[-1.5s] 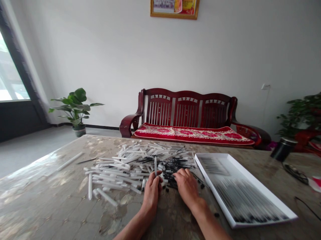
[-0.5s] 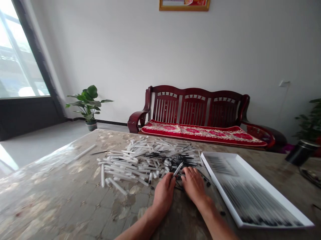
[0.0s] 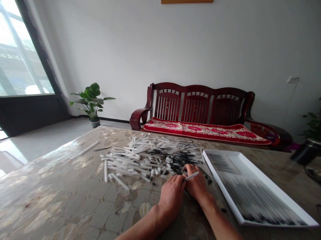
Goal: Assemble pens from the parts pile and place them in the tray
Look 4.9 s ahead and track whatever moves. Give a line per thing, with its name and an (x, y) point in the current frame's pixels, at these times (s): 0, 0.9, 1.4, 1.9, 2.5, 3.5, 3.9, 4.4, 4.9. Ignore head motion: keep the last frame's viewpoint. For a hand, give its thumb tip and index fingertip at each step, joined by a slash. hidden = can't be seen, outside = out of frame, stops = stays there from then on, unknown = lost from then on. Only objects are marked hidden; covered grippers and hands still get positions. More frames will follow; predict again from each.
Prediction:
translucent white pen: (191, 177) (186, 177) (180, 170) (181, 172) (182, 176) hidden hidden hidden hidden
left hand: (183, 182)/(186, 184) (176, 181)/(181, 178) (169, 173)/(175, 170) (170, 174)/(176, 173) (172, 177)/(178, 174) (176, 190)/(179, 190) (173, 184)/(176, 189) (172, 181)/(176, 185) (176, 186)/(177, 191)
right hand: (187, 174)/(184, 172) (192, 169)/(189, 165) (191, 172)/(187, 168) (188, 173)/(184, 169) (186, 179)/(183, 176) (247, 173)/(238, 170) (241, 171)/(234, 169) (195, 158)/(192, 157) (195, 154)/(190, 154)

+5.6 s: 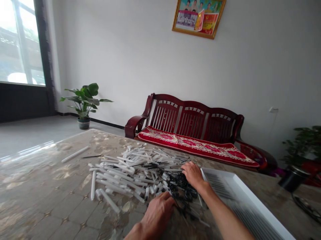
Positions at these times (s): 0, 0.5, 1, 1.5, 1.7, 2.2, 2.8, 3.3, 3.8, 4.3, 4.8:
translucent white pen: hidden (166, 188) (160, 186) (158, 182) (158, 182) (160, 185) (170, 193) (163, 185) (167, 187) (168, 188) (171, 189)
thin black pen refill: hidden hidden hidden (185, 200) (181, 199) (181, 197) (178, 194) hidden hidden hidden hidden
left hand: (172, 206)/(177, 209) (164, 182)/(165, 186) (162, 181)/(159, 182) (157, 177)/(156, 180) (158, 178)/(157, 181) (161, 178)/(158, 181) (172, 189)/(169, 191) (166, 185)/(163, 186) (169, 188)/(167, 186) (170, 188)/(167, 186) (173, 189)/(168, 188)
right hand: (184, 172)/(181, 171) (179, 196)/(175, 192) (187, 205)/(185, 207) (189, 201)/(183, 201) (188, 202)/(182, 202) (189, 201)/(184, 200) (184, 202)/(178, 192) (176, 222)/(171, 227) (184, 190)/(183, 190) (182, 191)/(181, 191) (183, 190)/(181, 197)

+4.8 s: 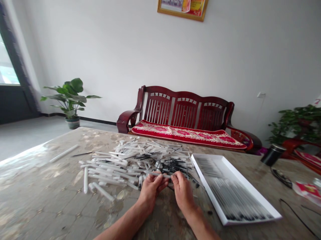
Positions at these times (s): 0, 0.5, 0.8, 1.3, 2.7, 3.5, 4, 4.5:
translucent white pen: (162, 175) (162, 176) (163, 176) (163, 175) (165, 166) (169, 170) (172, 176) (183, 181)
left hand: (164, 175)/(159, 175) (165, 175)/(161, 175) (166, 176)/(161, 176) (166, 175)/(161, 175) (163, 173)/(165, 169) (162, 178)/(167, 172) (162, 180)/(168, 177) (170, 188)/(174, 180)
right hand: (173, 175)/(172, 181) (173, 174)/(172, 184) (173, 174)/(172, 184) (173, 175)/(172, 184) (184, 161)/(181, 159) (176, 166)/(172, 167) (178, 175)/(173, 175) (195, 179)/(191, 180)

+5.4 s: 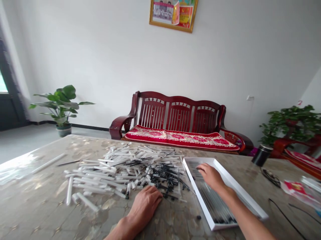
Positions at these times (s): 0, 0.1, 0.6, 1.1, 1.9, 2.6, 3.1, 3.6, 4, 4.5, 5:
translucent white pen: hidden hidden hidden (169, 166) (147, 181) (139, 175) (141, 177) (154, 188) (149, 181) stops
left hand: (160, 198)/(162, 201) (159, 198)/(163, 201) (160, 198)/(161, 205) (156, 183)/(160, 184) (148, 178)/(145, 177) (141, 174)/(137, 175) (145, 173)/(141, 175) (158, 187)/(155, 187) (151, 180)/(149, 180) (152, 181)/(150, 179) (154, 181)/(151, 180)
right hand: (201, 170)/(196, 169) (189, 167)/(185, 167) (172, 159)/(170, 160) (168, 166)/(164, 165) (179, 184)/(180, 185) (174, 189)/(169, 189) (173, 190)/(167, 190) (165, 189)/(167, 184) (170, 186)/(165, 189) (169, 181)/(168, 179) (166, 181)/(167, 181)

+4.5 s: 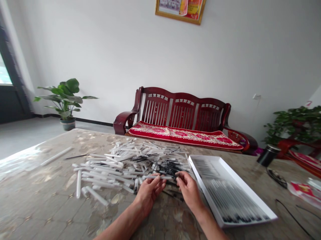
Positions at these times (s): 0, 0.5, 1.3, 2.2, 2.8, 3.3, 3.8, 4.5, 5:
translucent white pen: (159, 177) (160, 178) (161, 179) (162, 181) (162, 181) (167, 181) (167, 193) (134, 172) (148, 175)
left hand: (160, 177)/(158, 176) (162, 178)/(159, 177) (164, 179)/(160, 178) (165, 180)/(161, 180) (165, 180)/(162, 180) (169, 185)/(170, 184) (168, 189)/(169, 194) (136, 167)/(136, 172) (150, 172)/(147, 174)
right hand: (177, 178)/(176, 176) (175, 179)/(174, 178) (175, 178)/(174, 185) (175, 179)/(175, 190) (175, 179)/(175, 190) (180, 176)/(181, 192) (174, 179)/(172, 185) (147, 184)/(143, 179) (168, 172)/(168, 173)

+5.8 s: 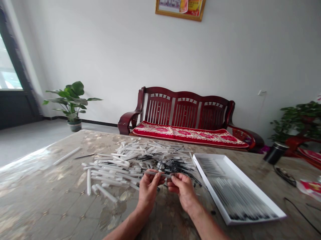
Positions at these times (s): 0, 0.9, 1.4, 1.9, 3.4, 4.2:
left hand: (161, 173)/(157, 174) (172, 186)/(169, 184) (172, 189)/(171, 189) (173, 189)/(171, 191) (169, 195)/(173, 195) (167, 191)/(170, 191)
right hand: (170, 176)/(171, 177) (206, 171)/(205, 173) (217, 170)/(215, 171) (230, 177)/(223, 175) (166, 153)/(162, 151) (174, 162)/(171, 160)

